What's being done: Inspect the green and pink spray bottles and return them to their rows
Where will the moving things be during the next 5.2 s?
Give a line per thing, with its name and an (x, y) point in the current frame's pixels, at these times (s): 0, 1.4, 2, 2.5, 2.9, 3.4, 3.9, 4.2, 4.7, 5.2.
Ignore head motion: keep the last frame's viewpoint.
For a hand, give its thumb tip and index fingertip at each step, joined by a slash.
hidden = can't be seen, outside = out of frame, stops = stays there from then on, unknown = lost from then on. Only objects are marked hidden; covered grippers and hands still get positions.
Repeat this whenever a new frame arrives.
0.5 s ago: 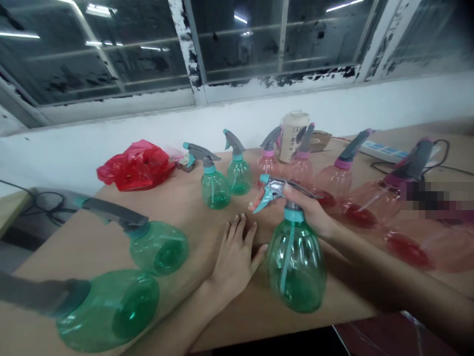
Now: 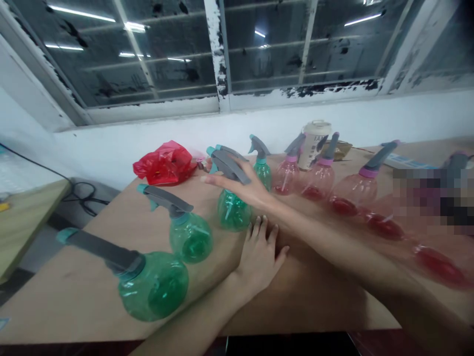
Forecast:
green spray bottle: (234, 203) (214, 202) stops
green spray bottle: hidden (236, 185) (256, 192) (274, 204) (293, 216) (306, 220) (318, 228) (309, 222) (318, 212) (316, 221)
left hand: (284, 248)/(274, 227) (283, 247)/(274, 228) (291, 253)/(294, 250) (288, 249)/(286, 256) (282, 236)/(278, 246) (282, 234)/(277, 246) (279, 231)/(276, 240) (280, 233)/(278, 239) (282, 234)/(277, 227) (272, 230)/(268, 218)
right hand: (203, 181)/(204, 165) (242, 177)/(248, 170) (248, 194)/(260, 181) unknown

